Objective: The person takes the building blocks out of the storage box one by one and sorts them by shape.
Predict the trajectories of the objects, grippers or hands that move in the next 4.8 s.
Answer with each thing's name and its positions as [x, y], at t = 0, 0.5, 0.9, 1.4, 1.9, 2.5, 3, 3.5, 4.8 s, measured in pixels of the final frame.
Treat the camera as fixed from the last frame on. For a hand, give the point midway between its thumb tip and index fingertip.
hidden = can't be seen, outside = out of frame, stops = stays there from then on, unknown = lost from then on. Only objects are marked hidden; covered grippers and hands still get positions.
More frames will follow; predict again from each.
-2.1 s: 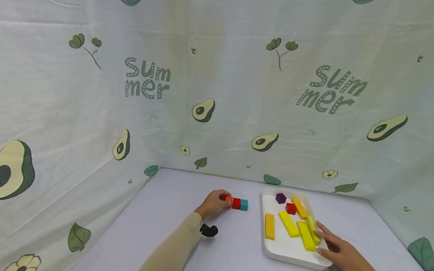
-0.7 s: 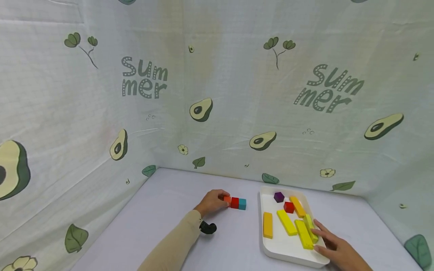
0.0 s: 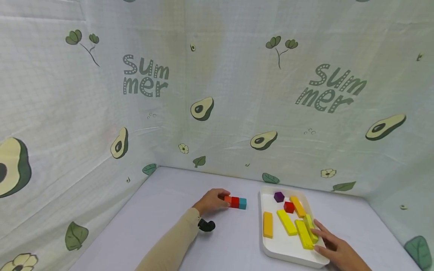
left hand: [231, 202] [234, 187] [255, 190] [272, 196] [284, 202] [291, 207] [292, 208] [293, 209] [290, 204]

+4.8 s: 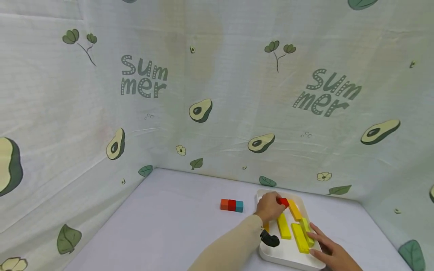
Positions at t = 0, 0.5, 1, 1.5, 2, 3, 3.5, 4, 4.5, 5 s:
red cube: [283, 202] [279, 202] [270, 197] [261, 191] [248, 188] [216, 196] [215, 201] stops
left hand: [287, 207] [283, 207] [276, 198] [265, 193] [252, 190] [218, 199] [217, 205] [218, 206] stops

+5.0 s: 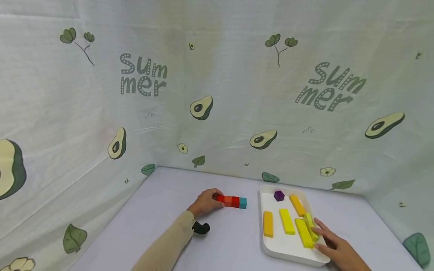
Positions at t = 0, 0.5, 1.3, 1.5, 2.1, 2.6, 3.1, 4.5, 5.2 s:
left hand: [224, 204] [225, 203] [225, 187] [231, 185] [251, 186] [267, 188] [278, 191] [284, 198] [282, 200]

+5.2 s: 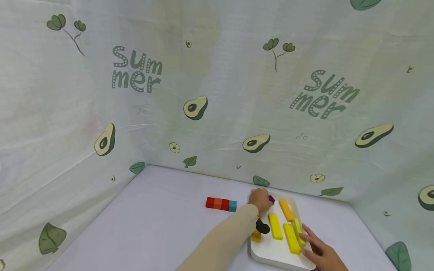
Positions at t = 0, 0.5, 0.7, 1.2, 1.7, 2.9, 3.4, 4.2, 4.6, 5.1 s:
purple cube: [271, 199] [271, 198] [273, 197] [268, 197] [258, 198] [227, 191] [213, 189] [202, 190] [201, 196] [202, 199]
left hand: [272, 204] [274, 202] [276, 202] [271, 200] [262, 199] [229, 191] [215, 189] [203, 190] [203, 196] [202, 200]

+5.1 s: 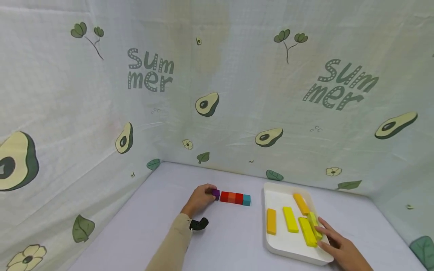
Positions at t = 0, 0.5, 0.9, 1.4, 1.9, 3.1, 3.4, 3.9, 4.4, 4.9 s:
left hand: [216, 196] [217, 197] [217, 196] [217, 196] [216, 192] [270, 203] [281, 212] [284, 221] [280, 222] [280, 224]

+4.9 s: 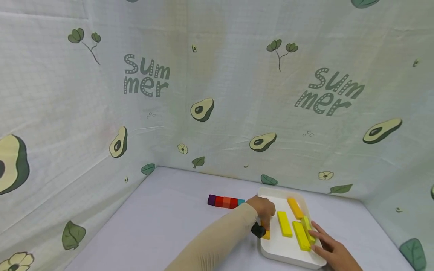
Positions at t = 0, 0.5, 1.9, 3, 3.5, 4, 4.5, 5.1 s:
long orange-yellow block: [267, 230] [267, 232] [266, 231] [274, 219] [262, 215] [256, 213] [249, 213] [242, 219]
left hand: [274, 228] [274, 229] [272, 229] [273, 222] [266, 215] [260, 211] [252, 212] [244, 219]

